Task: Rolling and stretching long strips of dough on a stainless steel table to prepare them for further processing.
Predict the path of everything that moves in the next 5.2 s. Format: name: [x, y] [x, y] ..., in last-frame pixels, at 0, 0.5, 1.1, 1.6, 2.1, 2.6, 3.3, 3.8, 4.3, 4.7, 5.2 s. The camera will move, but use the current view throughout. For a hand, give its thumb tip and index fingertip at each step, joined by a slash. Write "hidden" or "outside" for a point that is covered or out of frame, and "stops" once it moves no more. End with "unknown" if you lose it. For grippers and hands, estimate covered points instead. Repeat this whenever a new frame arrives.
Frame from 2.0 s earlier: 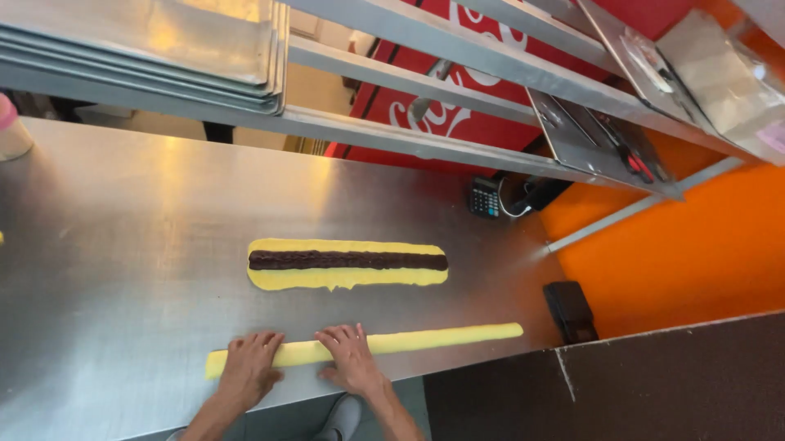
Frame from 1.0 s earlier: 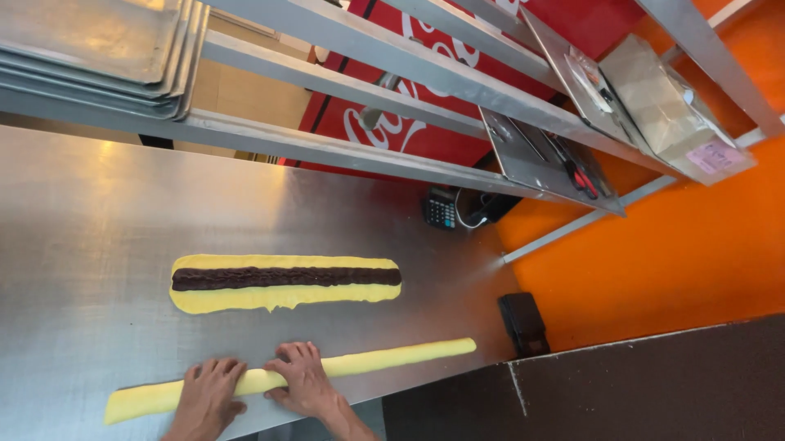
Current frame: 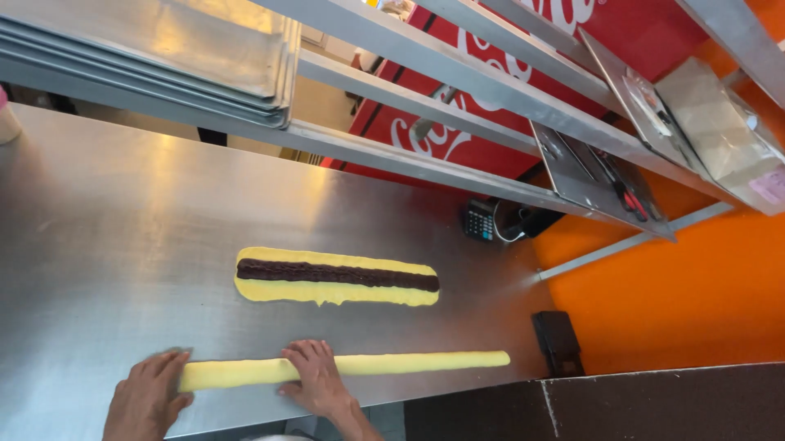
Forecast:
left hand: [188, 402]/[187, 354] [224, 388]/[238, 365] [180, 401]/[192, 352] [181, 404]/[166, 362] [182, 398]/[161, 362] [150, 407]/[149, 371] [164, 406]/[176, 356] [186, 415]/[202, 359] [194, 400]/[203, 370] [182, 406]/[192, 348] [193, 399]/[206, 361]
right hand: [280, 392]/[282, 355] [270, 388]/[271, 359] [220, 402]/[222, 359] [220, 393]/[222, 355] [215, 400]/[219, 363] [212, 327]/[192, 305] [253, 331]/[247, 326] [231, 399]/[234, 362] [219, 394]/[223, 365] [201, 389]/[209, 363] [400, 419]/[409, 399]

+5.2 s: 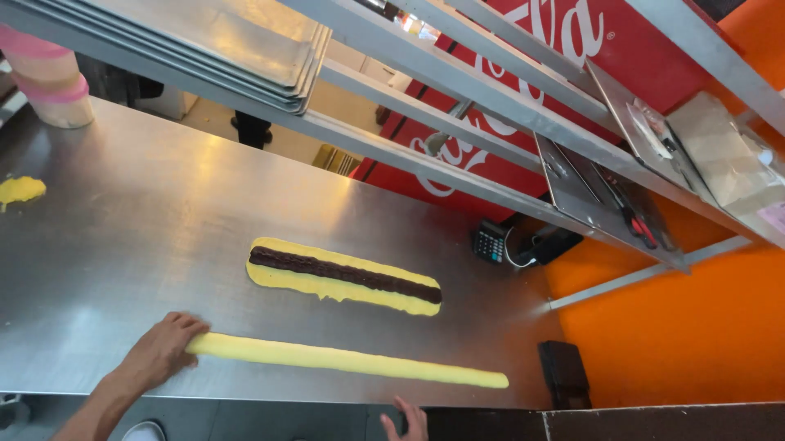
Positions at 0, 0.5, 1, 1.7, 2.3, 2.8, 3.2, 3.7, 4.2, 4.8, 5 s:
left hand: [190, 363]/[208, 330] [226, 367]/[242, 335] [304, 371]/[313, 351] [342, 387]/[355, 337] [178, 375]/[197, 329] [183, 358]/[194, 339] [180, 377]/[203, 323] [201, 370]/[222, 332] [172, 359]/[171, 315] [192, 364]/[221, 322] [222, 372]/[247, 327]
right hand: [384, 416]/[395, 398] [364, 417]/[370, 403] [373, 427]/[379, 414] [380, 379]/[383, 357] [278, 371]/[289, 329] [177, 347]/[184, 328] [221, 368]/[229, 324] [220, 357]/[223, 334] [180, 347]/[181, 324] [354, 404]/[364, 386] [382, 421]/[390, 405]

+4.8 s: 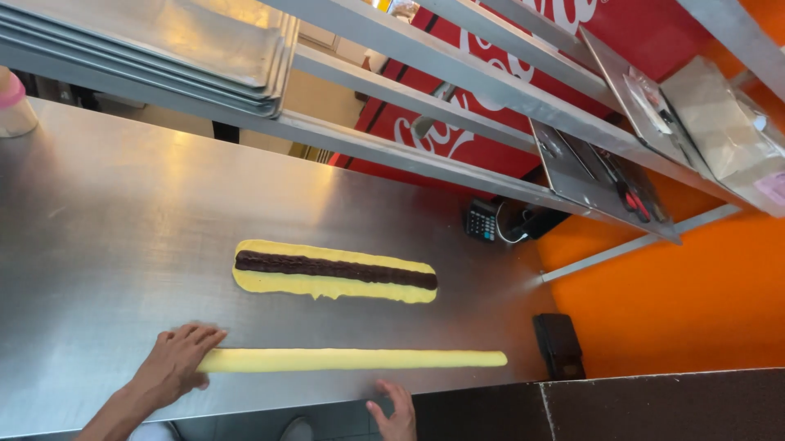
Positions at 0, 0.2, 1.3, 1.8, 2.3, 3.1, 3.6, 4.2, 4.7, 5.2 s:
long rolled yellow dough log: [346, 359] [343, 358] [389, 360] [415, 361] [399, 361] [370, 359] stops
flat dough strip with chocolate filling: [335, 272] [335, 272] [335, 272] [335, 272] [335, 272] [320, 279] [329, 274] [321, 270] [327, 267] [317, 265]
left hand: [201, 381]/[225, 335] [233, 386]/[253, 337] [413, 374]/[413, 341] unknown
right hand: [369, 402]/[377, 383] [398, 414]/[404, 396] unknown

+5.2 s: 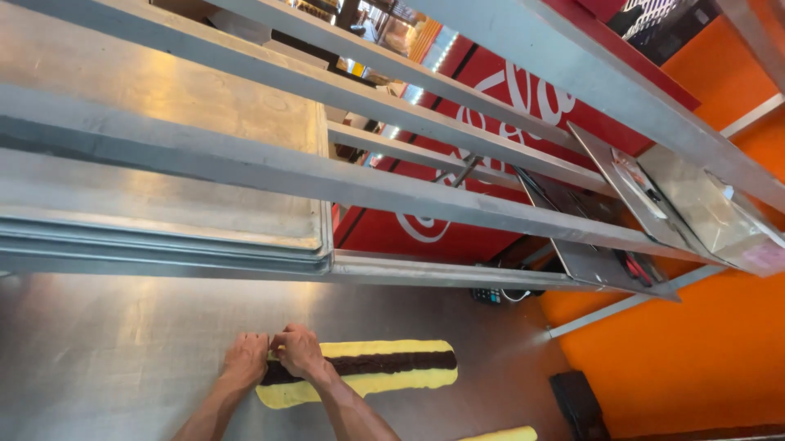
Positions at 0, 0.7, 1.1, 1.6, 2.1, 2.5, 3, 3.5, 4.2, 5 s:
flat dough strip with chocolate filling: [358, 367] [359, 362] [373, 365] [375, 363] [376, 370] [367, 360] [369, 364] [371, 366] [377, 370] [372, 364]
left hand: [262, 350]/[264, 349] [257, 398]/[269, 379] [262, 398]/[266, 377] [258, 394]/[262, 366] [294, 368]/[294, 368] [290, 393]/[298, 378] [302, 406]/[308, 384] [308, 383]/[314, 378] [331, 397]/[329, 383] [341, 384]/[343, 376]
right hand: [276, 349]/[274, 349] [289, 385]/[277, 384] [299, 385]/[287, 384] [317, 345]/[304, 342] [325, 360]/[321, 363] [322, 385]/[307, 378] [327, 347]/[324, 348] [337, 376]/[339, 378] [354, 345]/[345, 350] [369, 378]/[365, 378]

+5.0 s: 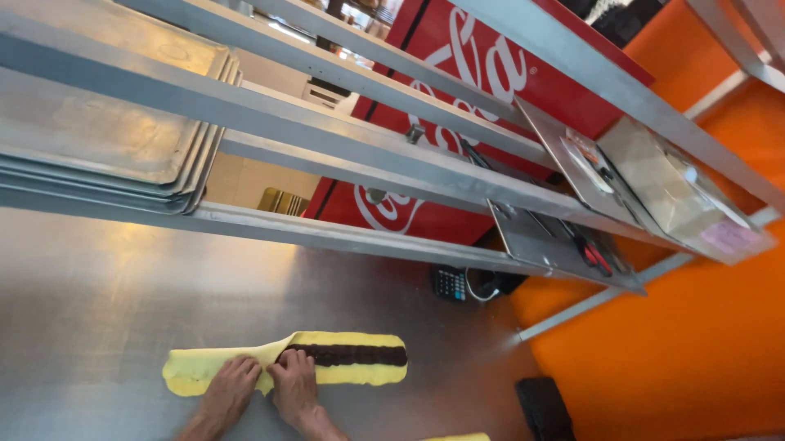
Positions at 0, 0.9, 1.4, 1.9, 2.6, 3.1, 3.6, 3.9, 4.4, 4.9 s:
flat dough strip with chocolate filling: [288, 359] [289, 363] [295, 365] [291, 373] [308, 365] [300, 365] [289, 363] [296, 367] [296, 375] [293, 367]
left hand: [255, 383]/[259, 373] [273, 369]/[278, 363] [287, 389]/[292, 367] [301, 374]/[293, 350] [305, 370]/[309, 364] [310, 391]/[318, 373] [320, 366]/[324, 362] [327, 388]/[335, 370] [346, 367]/[340, 363] [349, 388]/[357, 367]
right hand: [278, 373]/[271, 373] [300, 357]/[301, 362] [329, 341]/[317, 340] [323, 346]/[321, 345] [340, 361]/[339, 363] [345, 338]/[336, 336] [345, 359]/[347, 363] [354, 376]/[342, 372] [367, 349]/[365, 351] [373, 377]/[366, 378]

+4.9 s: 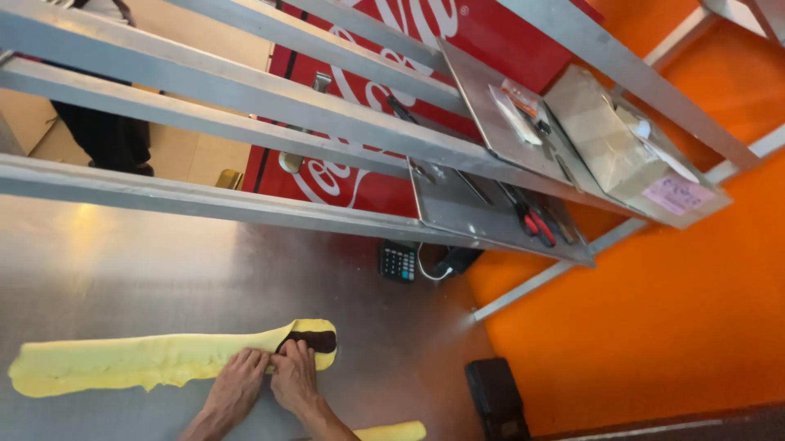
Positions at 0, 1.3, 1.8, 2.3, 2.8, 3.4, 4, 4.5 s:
flat dough strip with chocolate filling: [184, 358] [197, 356] [203, 356] [194, 356] [207, 352] [209, 353] [223, 351] [233, 361]
left hand: [259, 378]/[270, 354] [301, 356]/[292, 358] [299, 368]/[305, 360] [317, 341]/[313, 343] [316, 372]/[323, 352] [332, 347]/[333, 341] [337, 350]/[341, 344] [332, 356]/[340, 338]
right hand: [283, 365]/[273, 366] [316, 324]/[307, 325] [323, 361]/[315, 361] [336, 332]/[333, 331] [346, 357]/[329, 353] [352, 342]/[345, 338] [362, 351]/[352, 345] [357, 349]/[351, 345]

